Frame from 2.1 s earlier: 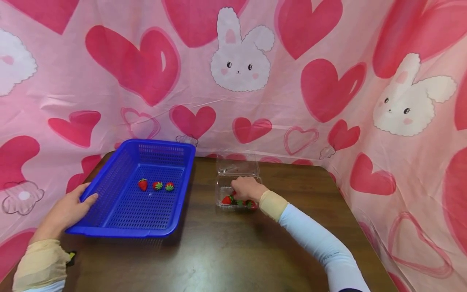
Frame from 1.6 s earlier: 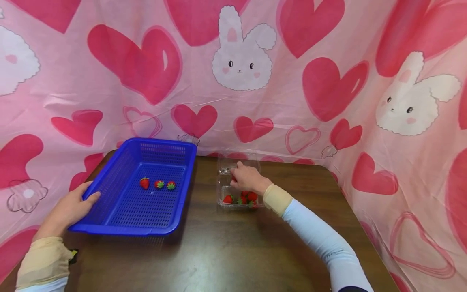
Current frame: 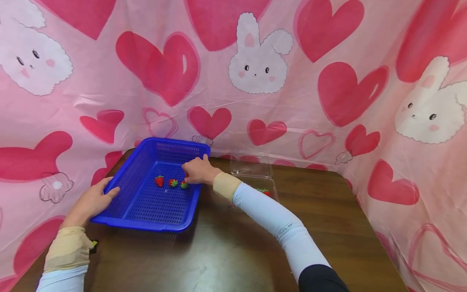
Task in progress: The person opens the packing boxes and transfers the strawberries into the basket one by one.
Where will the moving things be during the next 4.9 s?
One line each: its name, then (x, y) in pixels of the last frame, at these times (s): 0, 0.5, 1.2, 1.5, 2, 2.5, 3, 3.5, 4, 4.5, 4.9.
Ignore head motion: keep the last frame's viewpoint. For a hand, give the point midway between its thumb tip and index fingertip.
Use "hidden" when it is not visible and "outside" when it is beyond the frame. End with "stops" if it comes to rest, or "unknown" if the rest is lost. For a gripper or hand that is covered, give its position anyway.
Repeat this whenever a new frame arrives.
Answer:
red strawberry with green cap: (187, 174) (189, 179) (191, 185) stops
right hand: (186, 179) (187, 182) (186, 184) (186, 177) (190, 163) (214, 155) (237, 163) (253, 180) (254, 193) stops

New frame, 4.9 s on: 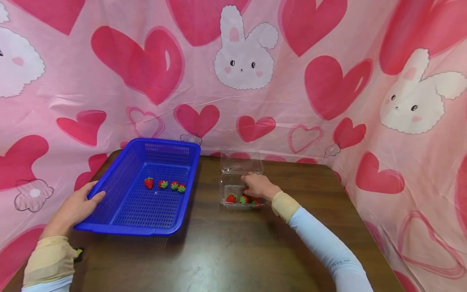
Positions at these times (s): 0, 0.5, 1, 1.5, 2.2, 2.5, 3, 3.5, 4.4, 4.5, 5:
red strawberry with green cap: (246, 189) (244, 178) (237, 169) (218, 161) (180, 160) (165, 166) (158, 175) (153, 183) (157, 192) stops
right hand: (243, 191) (240, 181) (232, 170) (213, 162) (174, 163) (159, 170) (152, 179) (150, 191) (154, 188) (153, 184) (168, 167)

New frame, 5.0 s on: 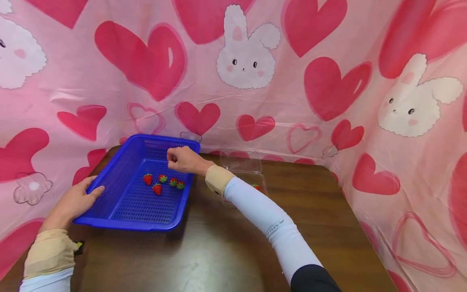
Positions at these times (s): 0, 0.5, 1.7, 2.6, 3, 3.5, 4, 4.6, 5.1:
red strawberry with green cap: (230, 197) (230, 197) (230, 197) (229, 195) (231, 177) (224, 162) (206, 156) (181, 167) (167, 177)
right hand: (168, 164) (193, 161) (236, 192) (230, 196) (232, 182) (222, 166) (205, 159) (177, 170) (165, 181)

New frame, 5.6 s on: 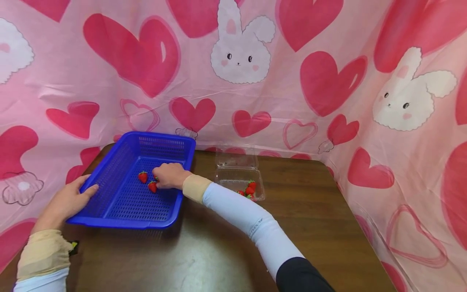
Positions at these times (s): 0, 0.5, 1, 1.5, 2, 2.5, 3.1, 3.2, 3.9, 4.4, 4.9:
red strawberry with green cap: (241, 193) (241, 193) (241, 193) (241, 193) (241, 193) (241, 193) (241, 193) (241, 193) (238, 192) (231, 174) (223, 166)
right hand: (157, 184) (155, 191) (153, 184) (162, 168) (197, 161) (220, 170) (236, 187) (236, 189) (237, 196) (230, 180) (222, 170)

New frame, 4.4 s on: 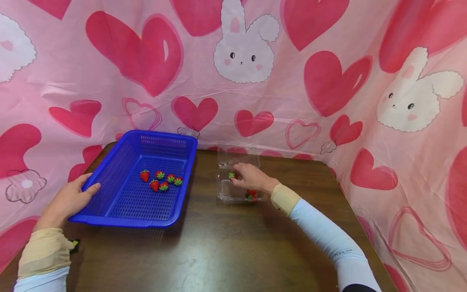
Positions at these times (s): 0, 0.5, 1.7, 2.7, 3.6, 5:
red strawberry with green cap: (233, 174) (225, 166) (169, 174) (164, 190) (169, 192) (169, 192)
right hand: (232, 180) (224, 170) (168, 179) (162, 191) (167, 171) (249, 188)

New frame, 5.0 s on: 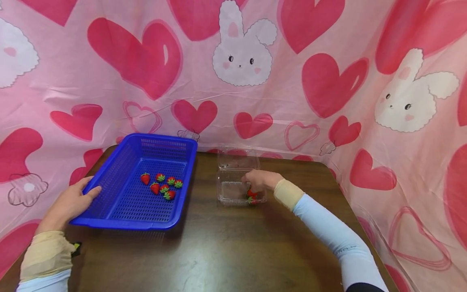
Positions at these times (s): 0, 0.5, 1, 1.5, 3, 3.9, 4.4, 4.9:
red strawberry with green cap: (251, 193) (250, 194) (250, 194) (249, 194) (225, 161) (182, 162) (162, 181) (155, 191)
right hand: (249, 190) (247, 194) (246, 193) (249, 195) (219, 163) (176, 167) (156, 186) (151, 197)

